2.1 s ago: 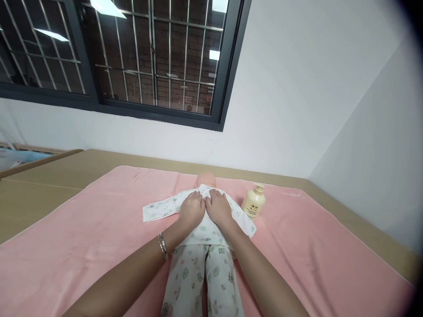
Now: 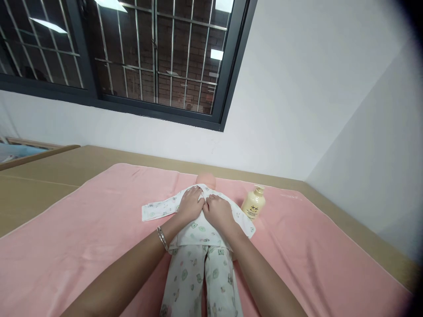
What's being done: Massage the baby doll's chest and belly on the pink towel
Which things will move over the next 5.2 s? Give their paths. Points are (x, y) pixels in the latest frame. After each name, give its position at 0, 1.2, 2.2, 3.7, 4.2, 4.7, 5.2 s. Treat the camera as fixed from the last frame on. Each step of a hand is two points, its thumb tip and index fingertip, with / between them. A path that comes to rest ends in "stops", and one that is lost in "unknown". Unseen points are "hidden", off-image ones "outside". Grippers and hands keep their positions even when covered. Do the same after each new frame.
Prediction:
left hand: (201, 197)/(203, 190) (203, 201)/(207, 200) (201, 201)/(205, 199) (201, 200)/(200, 190) (202, 200)/(202, 191) (201, 200)/(201, 191) (202, 201)/(206, 198)
right hand: (207, 203)/(206, 205) (209, 197)/(206, 193) (209, 197)/(210, 192) (210, 200)/(209, 193) (209, 199)/(211, 189) (208, 200)/(208, 190) (208, 200)/(208, 192)

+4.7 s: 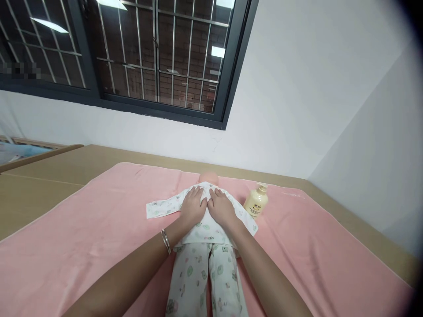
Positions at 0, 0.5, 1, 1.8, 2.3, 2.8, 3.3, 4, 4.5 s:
left hand: (204, 198)/(204, 190) (205, 199)/(209, 196) (205, 199)/(205, 188) (203, 199)/(203, 188) (203, 199)/(204, 190) (201, 199)/(203, 190) (202, 198)/(203, 188) (233, 173)/(239, 180) (239, 175)/(247, 179)
right hand: (211, 198)/(211, 189) (211, 198)/(211, 191) (211, 201)/(213, 202) (211, 200)/(212, 202) (213, 195)/(214, 185) (213, 195)/(214, 184) (210, 198)/(209, 188) (270, 179)/(266, 173) (255, 189)/(253, 183)

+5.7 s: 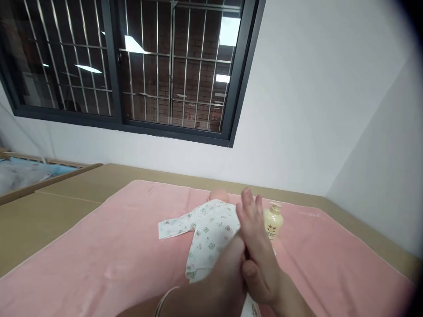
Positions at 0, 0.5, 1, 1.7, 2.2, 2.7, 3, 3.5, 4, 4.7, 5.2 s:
baby doll in white patterned pajamas: (211, 242) (211, 242) (211, 242) (217, 248) stops
right hand: (245, 266)/(240, 205) (182, 316)/(215, 234) (234, 265)/(235, 212) (218, 220)/(216, 208) (227, 213)/(229, 208) (223, 213)/(224, 205) (218, 221)/(213, 210) (225, 216)/(223, 215) (225, 215)/(225, 204) stops

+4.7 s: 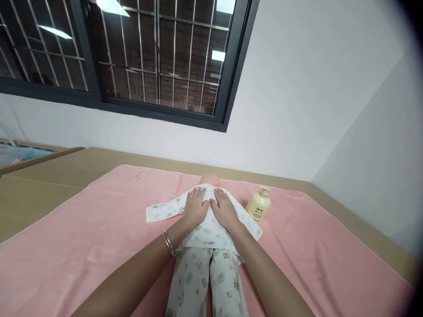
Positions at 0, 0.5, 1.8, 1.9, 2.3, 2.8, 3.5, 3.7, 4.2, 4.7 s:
left hand: (205, 200)/(206, 190) (205, 200)/(207, 190) (206, 199)/(207, 193) (207, 199)/(208, 192) (207, 199)/(208, 193) (206, 200)/(208, 193) (203, 197)/(205, 194) (203, 197)/(205, 192) (203, 201)/(206, 201) (204, 198)/(205, 190)
right hand: (212, 200)/(213, 191) (213, 200)/(214, 191) (213, 204)/(214, 206) (213, 206)/(214, 209) (213, 201)/(215, 191) (213, 201)/(214, 191) (211, 207)/(212, 198) (210, 207)/(211, 199) (214, 198)/(214, 190) (212, 205)/(210, 202)

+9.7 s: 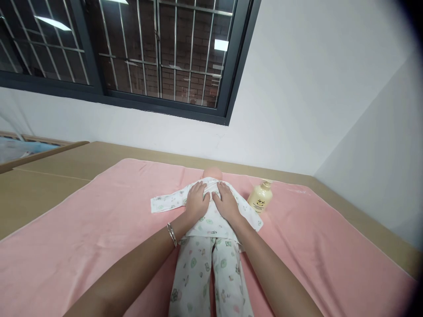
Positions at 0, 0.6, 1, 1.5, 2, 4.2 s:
left hand: (207, 192)/(208, 185) (206, 192)/(207, 185) (205, 191)/(207, 184) (213, 177)/(213, 171) (243, 168)/(254, 173) (208, 181)/(208, 167)
right hand: (214, 193)/(216, 183) (215, 191)/(219, 177) (213, 191)/(214, 181) (229, 186)/(220, 175) (260, 183)/(253, 177) unknown

